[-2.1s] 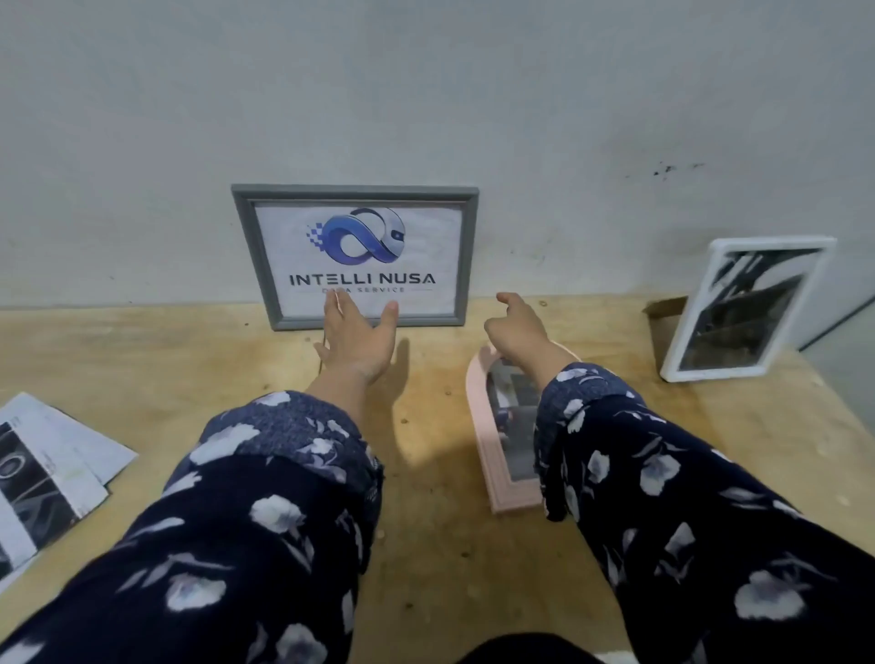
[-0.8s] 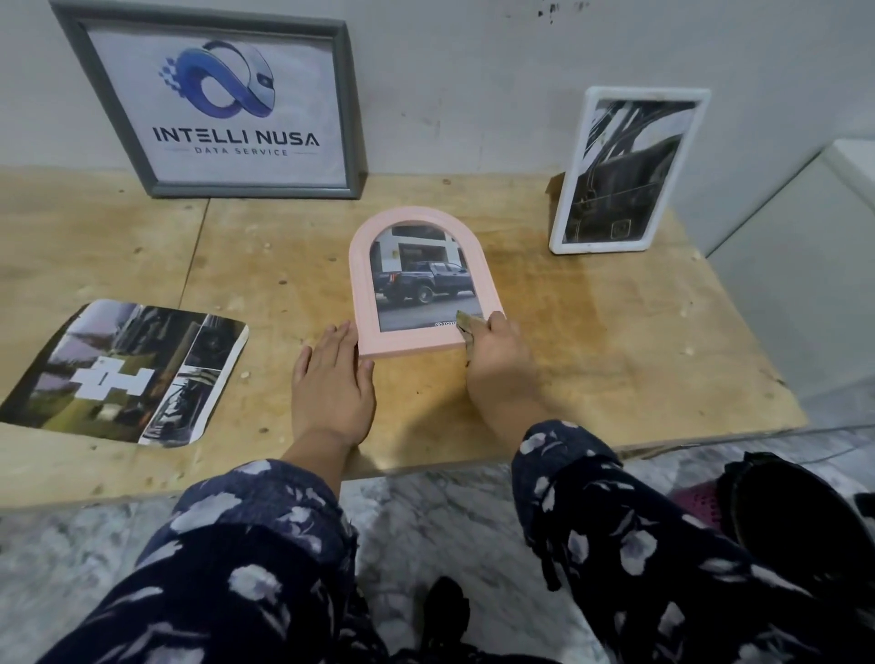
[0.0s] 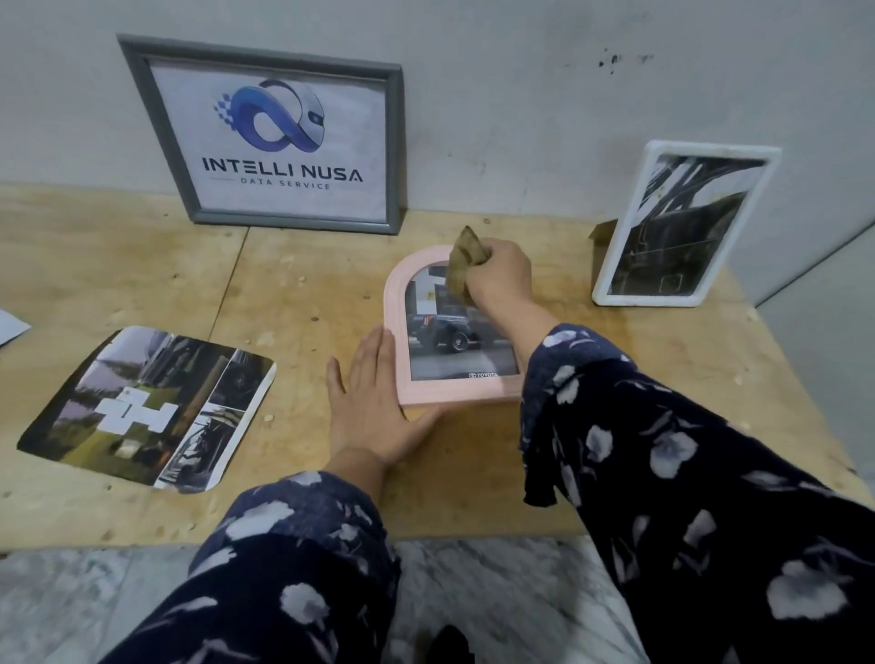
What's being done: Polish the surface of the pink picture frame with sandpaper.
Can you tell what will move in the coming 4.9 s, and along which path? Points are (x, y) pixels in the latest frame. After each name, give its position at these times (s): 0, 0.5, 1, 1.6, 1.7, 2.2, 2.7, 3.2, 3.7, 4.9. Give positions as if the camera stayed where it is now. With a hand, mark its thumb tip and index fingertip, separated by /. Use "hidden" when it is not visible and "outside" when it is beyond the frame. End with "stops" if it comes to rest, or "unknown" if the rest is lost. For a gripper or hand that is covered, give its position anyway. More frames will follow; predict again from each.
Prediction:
pink arched picture frame: (451, 329) (446, 335) (451, 328) (455, 328) (454, 328) (453, 324) (456, 327) (452, 325) (453, 325) (431, 330)
brown folded sandpaper: (465, 261) (429, 278) (419, 316) (455, 274) (452, 263) (447, 341) (474, 272) (468, 315) (486, 343) (494, 350)
left hand: (447, 395)/(385, 330) (446, 389)/(385, 328) (444, 389)/(386, 326) (444, 391)/(387, 328) (445, 390)/(386, 327) (447, 394)/(388, 330) (447, 392)/(389, 330) (446, 392)/(389, 331) (444, 395)/(390, 331) (357, 310)/(352, 330)
right hand: (476, 258)/(463, 271) (439, 284)/(436, 270) (439, 329)/(413, 319) (476, 285)/(448, 277) (467, 272)/(440, 258) (477, 350)/(440, 320) (501, 284)/(462, 265) (495, 315)/(479, 304) (510, 350)/(497, 334) (510, 342)/(500, 342)

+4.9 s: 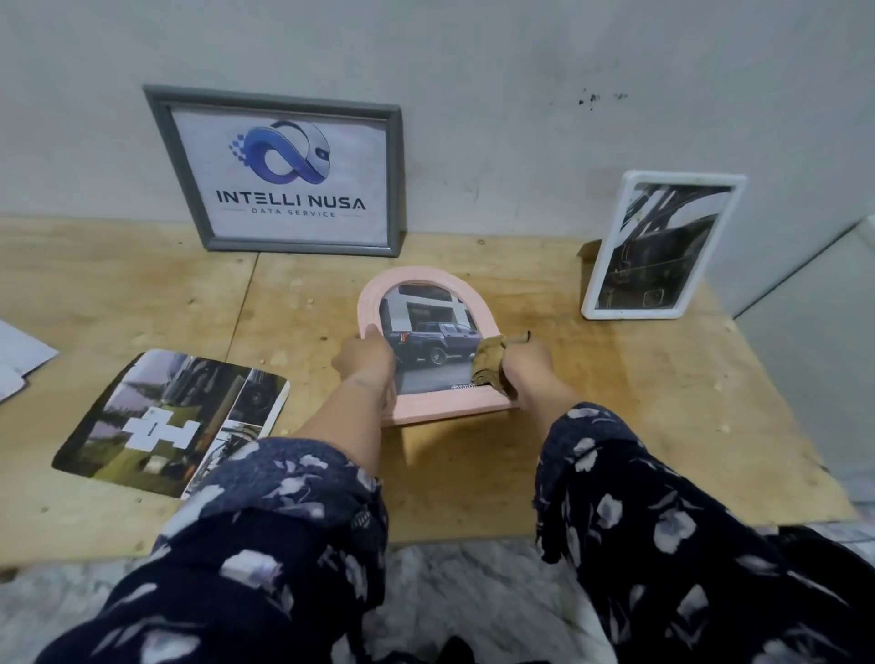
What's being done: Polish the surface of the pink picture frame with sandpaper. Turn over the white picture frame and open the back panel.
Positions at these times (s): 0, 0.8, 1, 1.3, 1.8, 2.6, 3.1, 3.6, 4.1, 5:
pink arched picture frame: (432, 344) (62, 342) (57, 330) (190, 266) (469, 212) (489, 203) stops
brown folded sandpaper: (492, 361) (253, 319) (256, 330) hidden hidden (250, 335) stops
white picture frame: (660, 246) (660, 246) (660, 246) (660, 246) (660, 246) (660, 246) (660, 246) (659, 248) (648, 238) (497, 359)
left hand: (363, 327)/(358, 345) outside outside (93, 283)/(103, 280) (393, 202)/(406, 209) (434, 194)/(404, 183) (560, 209)/(551, 187) (677, 175)/(669, 156) (659, 169)/(637, 159) (447, 341)/(429, 337)
right hand: (508, 354)/(498, 353) (251, 329)/(227, 296) (222, 362)/(218, 331) (282, 252)/(266, 255) (549, 222)/(538, 205) (543, 232)/(545, 208) (644, 306)/(630, 292) (718, 295)/(710, 270) (707, 260)/(690, 252) (547, 393)/(538, 380)

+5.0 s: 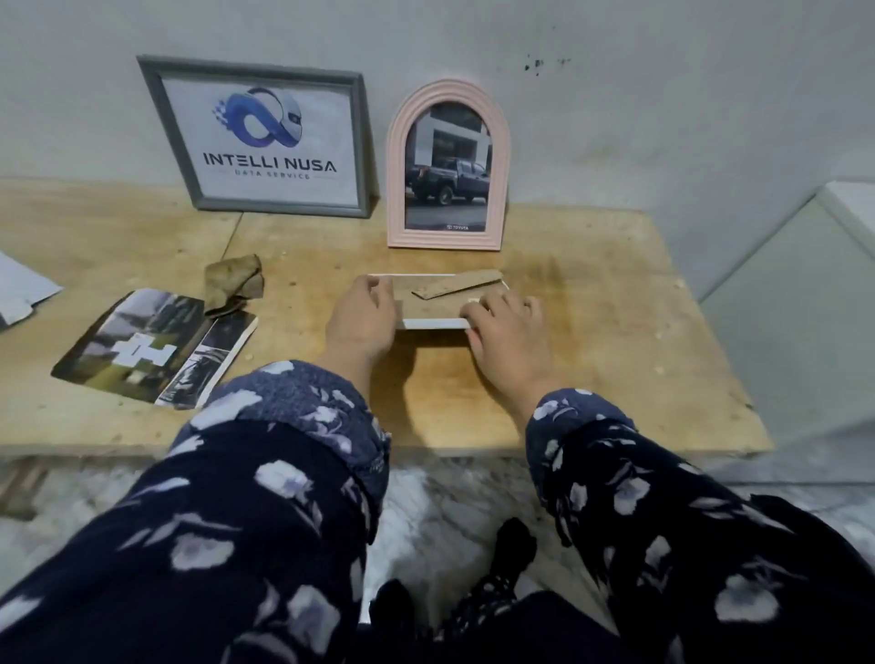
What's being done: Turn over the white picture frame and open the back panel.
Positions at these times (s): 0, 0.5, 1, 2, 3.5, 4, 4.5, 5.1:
white picture frame: (437, 301) (433, 328) (426, 332) (407, 332) (416, 371) (426, 372) (430, 371) (436, 335)
brown back panel with stand: (440, 297) (427, 324) (402, 331) (385, 325) (410, 309) (419, 307) (427, 306) (606, 298)
left hand: (384, 276)/(375, 278) (390, 337)/(356, 308) (408, 362)/(354, 307) (402, 360)/(352, 306) (409, 359)/(356, 304) (408, 358)/(355, 305) (403, 347)/(354, 299) (561, 344)/(526, 287)
right hand: (476, 328)/(469, 316) (455, 335)/(450, 338) (376, 293)/(374, 276) (356, 296)/(360, 286) (385, 286)/(384, 263) (428, 320)/(425, 262) (445, 321)/(426, 254) (606, 312)/(591, 233)

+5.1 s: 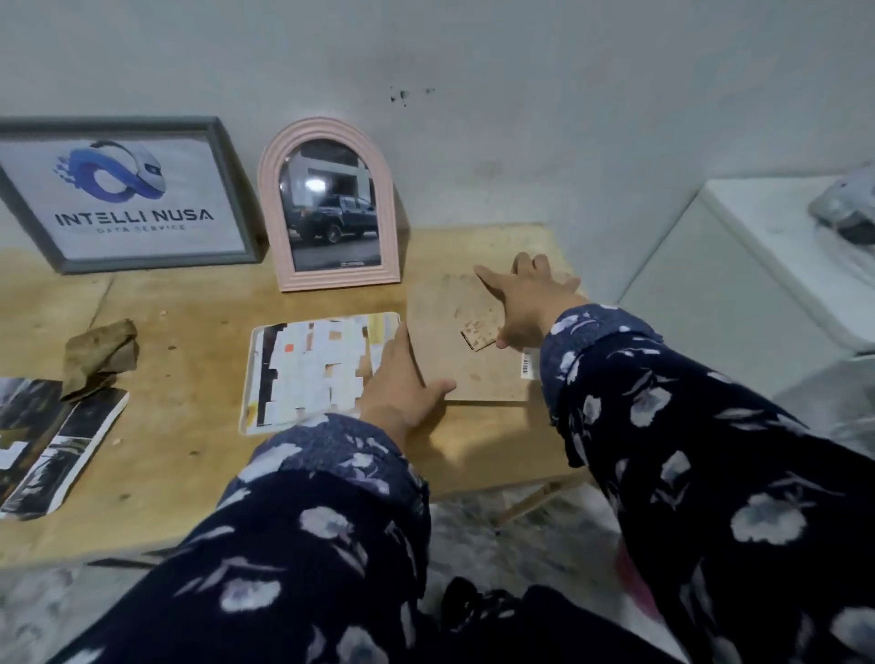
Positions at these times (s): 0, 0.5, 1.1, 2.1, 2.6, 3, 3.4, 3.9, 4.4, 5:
brown back panel with stand: (481, 335) (532, 368) (525, 372) stops
car interior photo with white patched back: (320, 370) (320, 370) (320, 370) (343, 362) (276, 329) (82, 361) outside outside outside outside
car brochure photo with landscape back: (48, 445) (48, 445) (48, 445) (48, 445) (48, 445) (48, 445) (48, 445) (48, 445) (48, 445) outside
left hand: (457, 380)/(419, 324) (502, 401)/(469, 352) (440, 370)/(433, 348) (320, 389)/(271, 340) (173, 348)/(159, 320) outside outside outside outside outside
right hand: (499, 341)/(476, 262) (549, 377)/(537, 311) (519, 352)/(502, 335) (380, 335)/(374, 294) (305, 301)/(288, 276) (67, 321)/(46, 288) outside outside outside (59, 433)/(135, 378)

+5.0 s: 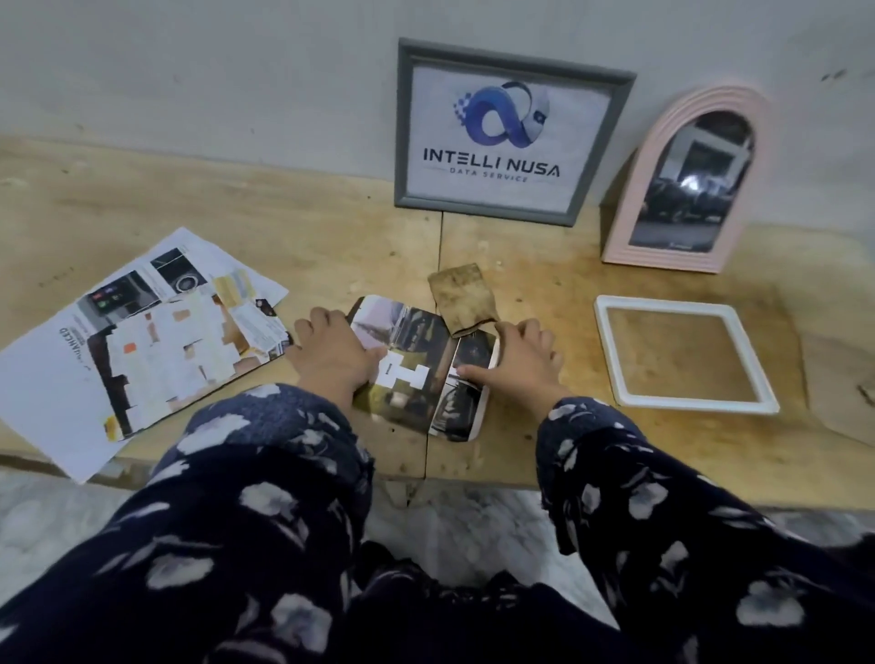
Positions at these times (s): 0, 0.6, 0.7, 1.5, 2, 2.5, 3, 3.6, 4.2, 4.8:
brown back panel with stand: (841, 383) (841, 383) (841, 383) (841, 383) (841, 383) (841, 383) (846, 398) (859, 399) (757, 324) (669, 342)
car brochure photo with landscape back: (414, 367) (437, 340) (467, 329) (729, 350) (714, 356) (728, 359) (740, 371) (740, 371) (740, 371) hidden
left hand: (385, 344)/(332, 317) (367, 312)/(348, 299) (391, 300)/(372, 286) (636, 335)/(613, 304) (644, 362)/(627, 332) (655, 353)/(638, 324) (822, 374)/(808, 358) (865, 414)/(837, 370) (747, 354)/(708, 301) (652, 369)/(620, 316)
right hand: (455, 366)/(496, 325) (483, 331)/(498, 300) (510, 318)/(524, 281) (745, 353)/(739, 313) (732, 367)/(726, 332) (752, 367)/(751, 327) outside outside (865, 340)/(874, 308) (759, 366)/(756, 327)

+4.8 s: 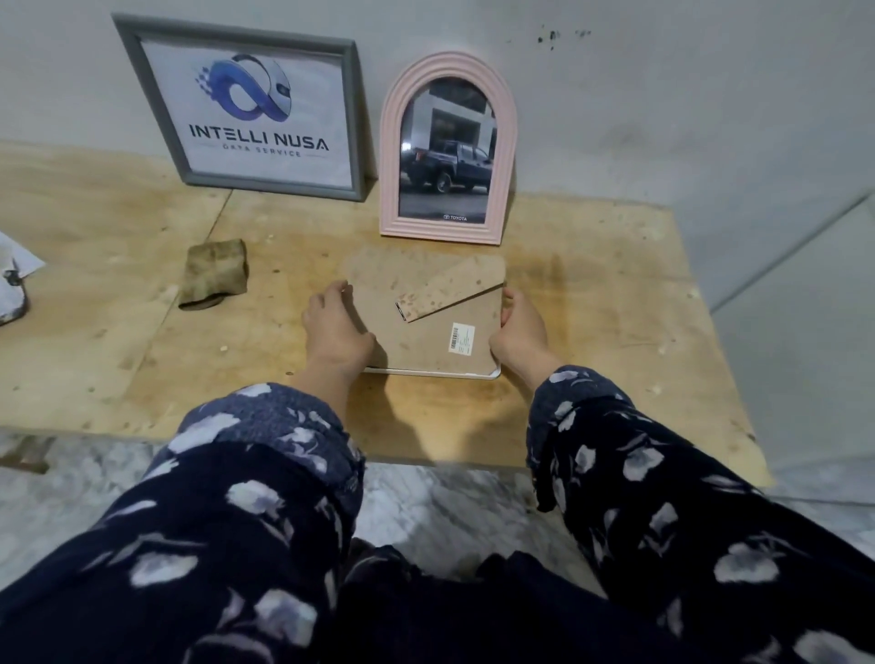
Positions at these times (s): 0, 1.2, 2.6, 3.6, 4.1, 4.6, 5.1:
white picture frame: (427, 372) (419, 324) (420, 322) (378, 210) (408, 288) (408, 315) (407, 314)
car brochure photo with landscape back: hidden hidden hidden (377, 209) (408, 286) (409, 312) (404, 313)
left hand: (368, 334)/(339, 282) (366, 349)/(353, 316) (405, 352)/(385, 286) (313, 215)/(341, 244) (344, 264)/(361, 289) (346, 298)/(355, 305) (270, 310)/(248, 296)
right hand: (488, 331)/(499, 293) (490, 348)/(469, 302) (456, 355)/(443, 339) (431, 194)/(440, 203) (476, 282)/(467, 287) (474, 310)/(468, 328) (402, 295)/(404, 286)

